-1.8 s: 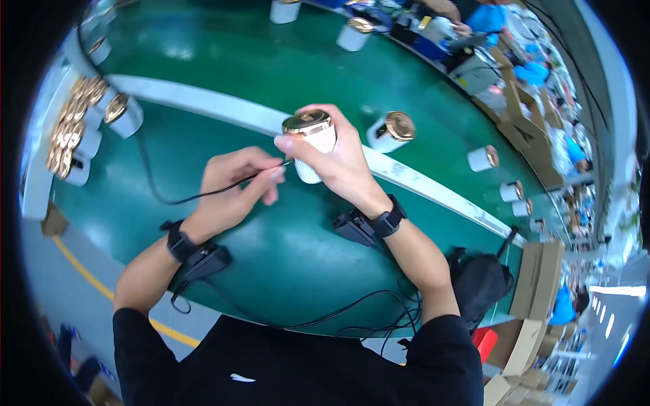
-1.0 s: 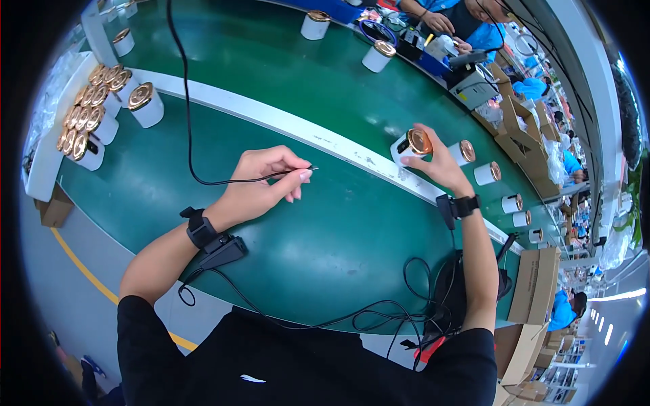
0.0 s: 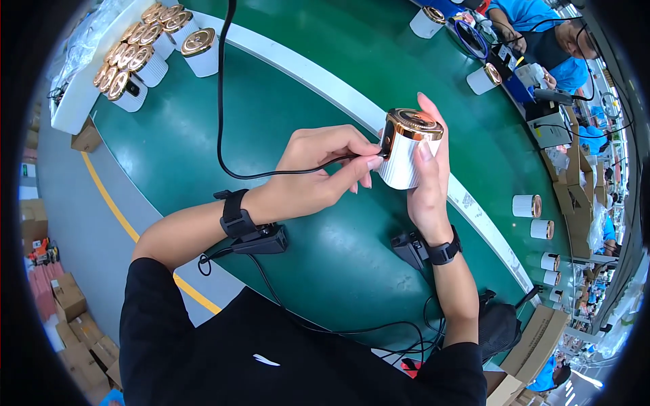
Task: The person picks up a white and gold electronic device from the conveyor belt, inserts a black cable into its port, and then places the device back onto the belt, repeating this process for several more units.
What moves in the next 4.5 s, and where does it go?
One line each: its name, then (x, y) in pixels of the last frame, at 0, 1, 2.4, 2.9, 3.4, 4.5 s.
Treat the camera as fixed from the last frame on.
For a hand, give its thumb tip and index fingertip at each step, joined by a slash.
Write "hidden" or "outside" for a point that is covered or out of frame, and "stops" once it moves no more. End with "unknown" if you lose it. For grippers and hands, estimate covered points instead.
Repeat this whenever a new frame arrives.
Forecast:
black cable: (219, 152) (231, 141) (227, 143) (235, 153) (222, 137) (192, 128)
white and gold device: (409, 148) (478, 146) (519, 196) stops
white and gold device: (483, 78) (483, 78) (387, 131) (381, 134) (455, 119) (524, 229)
white and gold device: (427, 21) (427, 21) (427, 21) (427, 21) (427, 21) (383, 97)
left hand: (370, 166)/(379, 158) (371, 169)/(375, 170) (360, 153)/(367, 145) (357, 156)/(363, 150) (366, 156)/(368, 155) (340, 133)/(342, 126)
right hand: (413, 141)/(416, 101) (486, 134)/(494, 133) (398, 128)/(383, 106) (384, 133)/(381, 112) (463, 108)/(466, 109) (428, 78)/(384, 67)

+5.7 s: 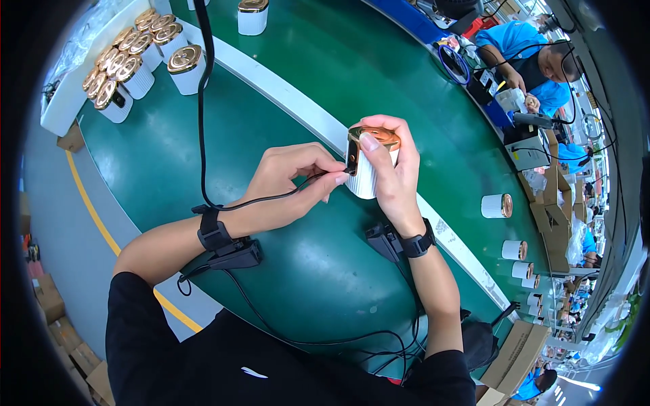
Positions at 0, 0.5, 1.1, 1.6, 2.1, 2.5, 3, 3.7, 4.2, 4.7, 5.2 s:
black cable: (203, 173) (214, 160) (265, 127) (293, 81) (197, 135) (214, 124) (216, 140) (218, 130) (225, 111) (222, 114) (271, 85)
white and gold device: (371, 160) (370, 165) (498, 230) stops
white and gold device: (253, 16) (253, 16) (253, 16) (262, 38) (329, 148) (359, 155) (358, 149) (359, 154) (366, 157) (445, 163) (461, 193)
left hand: (337, 180)/(340, 176) (343, 182)/(347, 178) (306, 203)/(309, 203) (286, 172)/(286, 171) (298, 157)/(297, 157) (328, 166)/(330, 162) (329, 161)/(328, 160) (333, 159)/(329, 161) (336, 151)/(333, 155) (320, 155)/(314, 160) (291, 140)/(282, 146)
right hand: (364, 139)/(368, 122) (361, 139)/(371, 129) (447, 151)/(458, 162) (258, 40)/(284, 21) (356, 120)/(328, 112) (373, 135)/(364, 115) (358, 136)/(359, 114) (354, 135)/(360, 116) (362, 127)/(359, 119) (444, 129)/(450, 138) (391, 108)/(424, 106)

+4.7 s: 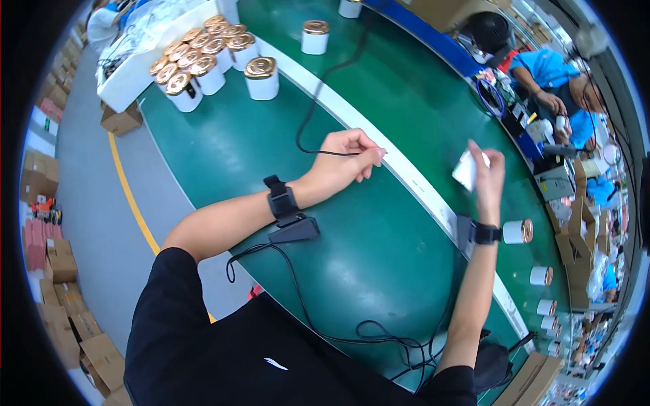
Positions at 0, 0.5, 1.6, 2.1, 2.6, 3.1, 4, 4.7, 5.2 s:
black cable: (308, 114) (342, 99) (293, 139) (295, 146) (296, 139) (295, 140) (356, 112) (355, 105) (308, 147)
white and gold device: (469, 167) (481, 190) stops
white and gold device: (315, 37) (315, 37) (406, 146) (409, 145) (408, 145) (406, 147) (467, 174) stops
white and gold device: (350, 7) (350, 7) (350, 7) (350, 7) (350, 7) (350, 7) (350, 7) (404, 75) (402, 158)
left hand: (378, 153)/(373, 156) (356, 141)/(348, 145) (387, 152)/(388, 146) (393, 151)/(393, 147) (391, 155)/(392, 151) (389, 158)/(388, 156) (367, 169)/(363, 170) (341, 136)/(338, 140) (372, 165)/(374, 159)
right hand: (470, 144)/(476, 152) (429, 125)/(454, 124) (413, 133)/(405, 118) (417, 134)/(410, 117) (414, 135)/(406, 118) (406, 138)/(405, 123) (378, 77)/(395, 78) (399, 52)/(381, 49) (404, 141)/(394, 127)

